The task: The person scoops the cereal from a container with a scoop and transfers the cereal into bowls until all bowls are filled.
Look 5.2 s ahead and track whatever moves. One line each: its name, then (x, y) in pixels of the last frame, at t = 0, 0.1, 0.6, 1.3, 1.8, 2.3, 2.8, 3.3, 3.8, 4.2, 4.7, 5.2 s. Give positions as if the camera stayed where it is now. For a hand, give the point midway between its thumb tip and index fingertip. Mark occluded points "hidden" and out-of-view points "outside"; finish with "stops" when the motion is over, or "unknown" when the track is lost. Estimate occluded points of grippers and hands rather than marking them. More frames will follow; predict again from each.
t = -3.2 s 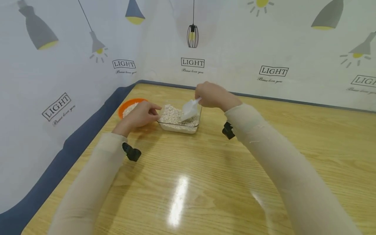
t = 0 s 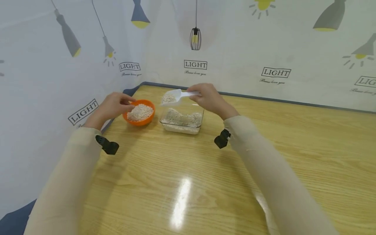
white plastic scoop: (177, 96) (174, 96) (162, 99) (154, 104) (149, 106) (148, 105) (148, 101) (149, 101) (151, 98) (155, 96) (168, 96) (183, 103)
left hand: (138, 105) (136, 105) (128, 109) (131, 111) (131, 112) (131, 111) (131, 111) (131, 112) (130, 112) (129, 111) (140, 106) (158, 111)
right hand: (188, 96) (186, 96) (174, 99) (166, 102) (162, 103) (159, 102) (159, 100) (160, 100) (162, 97) (166, 95) (179, 94) (192, 100)

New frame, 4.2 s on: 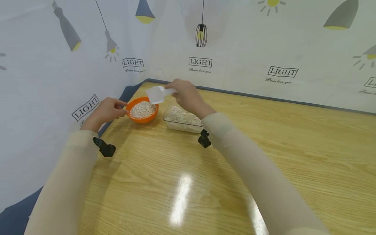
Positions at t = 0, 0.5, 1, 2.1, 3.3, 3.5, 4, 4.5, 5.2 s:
white plastic scoop: (159, 94) (172, 94) (187, 101) (190, 114) (186, 114) (186, 113) (190, 109) (194, 104) (182, 95)
left hand: (133, 109) (144, 104) (162, 109) (169, 114) (169, 114) (169, 114) (168, 115) (162, 111) (142, 105)
right hand: (170, 93) (183, 92) (197, 98) (200, 112) (196, 113) (197, 112) (202, 110) (206, 106) (194, 98)

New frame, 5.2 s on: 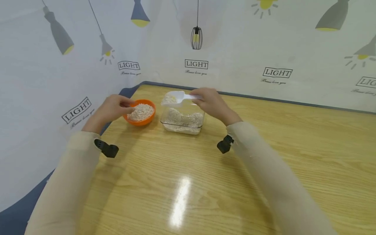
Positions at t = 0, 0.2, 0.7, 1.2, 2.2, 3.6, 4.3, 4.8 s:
white plastic scoop: (179, 97) (171, 97) (155, 97) (146, 100) (145, 99) (146, 105) (150, 100) (166, 97)
left hand: (139, 107) (133, 106) (127, 108) (128, 111) (130, 112) (130, 112) (129, 112) (139, 107)
right hand: (190, 99) (183, 98) (168, 97) (158, 99) (157, 97) (158, 100) (163, 97) (177, 95)

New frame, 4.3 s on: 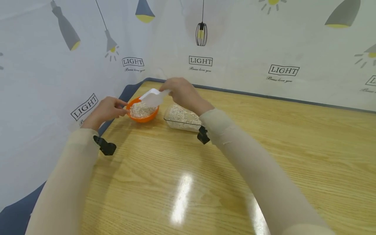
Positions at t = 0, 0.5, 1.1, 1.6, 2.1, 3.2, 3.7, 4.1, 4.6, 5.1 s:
white plastic scoop: (154, 97) (170, 94) (188, 100) (195, 111) (190, 113) (185, 114) (184, 112) (190, 108) (194, 101) (184, 97)
left hand: (133, 109) (143, 104) (167, 110) (169, 113) (169, 113) (169, 113) (169, 114) (167, 112) (156, 108) (141, 105)
right hand: (167, 94) (181, 92) (199, 98) (203, 106) (200, 111) (195, 113) (197, 111) (203, 108) (206, 103) (196, 98)

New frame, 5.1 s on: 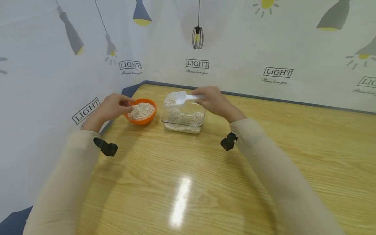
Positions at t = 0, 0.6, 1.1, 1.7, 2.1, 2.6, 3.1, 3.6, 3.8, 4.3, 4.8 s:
white plastic scoop: (180, 98) (161, 98) (147, 99) (144, 103) (144, 104) (145, 105) (155, 99) (173, 95) (181, 99) (191, 107) (188, 110)
left hand: (138, 106) (128, 108) (130, 111) (130, 111) (130, 111) (131, 111) (130, 111) (145, 106) (156, 109) (165, 114) (165, 114)
right hand: (193, 100) (173, 98) (160, 99) (156, 102) (156, 102) (158, 102) (167, 96) (184, 95) (190, 97) (198, 102) (197, 107)

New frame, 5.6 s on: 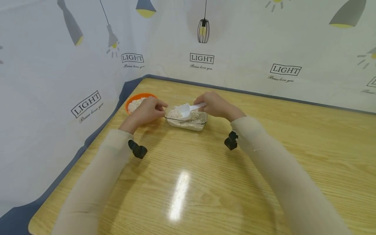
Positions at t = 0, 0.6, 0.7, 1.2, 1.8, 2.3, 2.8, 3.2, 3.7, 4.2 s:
white plastic scoop: (186, 110) (186, 107) (187, 106) (193, 98) (170, 93) (158, 92) (153, 92) (151, 92) (153, 88) (174, 90)
left hand: (168, 110) (167, 110) (166, 110) (153, 104) (131, 100) (132, 104) stops
right hand: (196, 108) (199, 106) (200, 105) (204, 99) (184, 93) (171, 92) (165, 91) (162, 90) (167, 87) (187, 90)

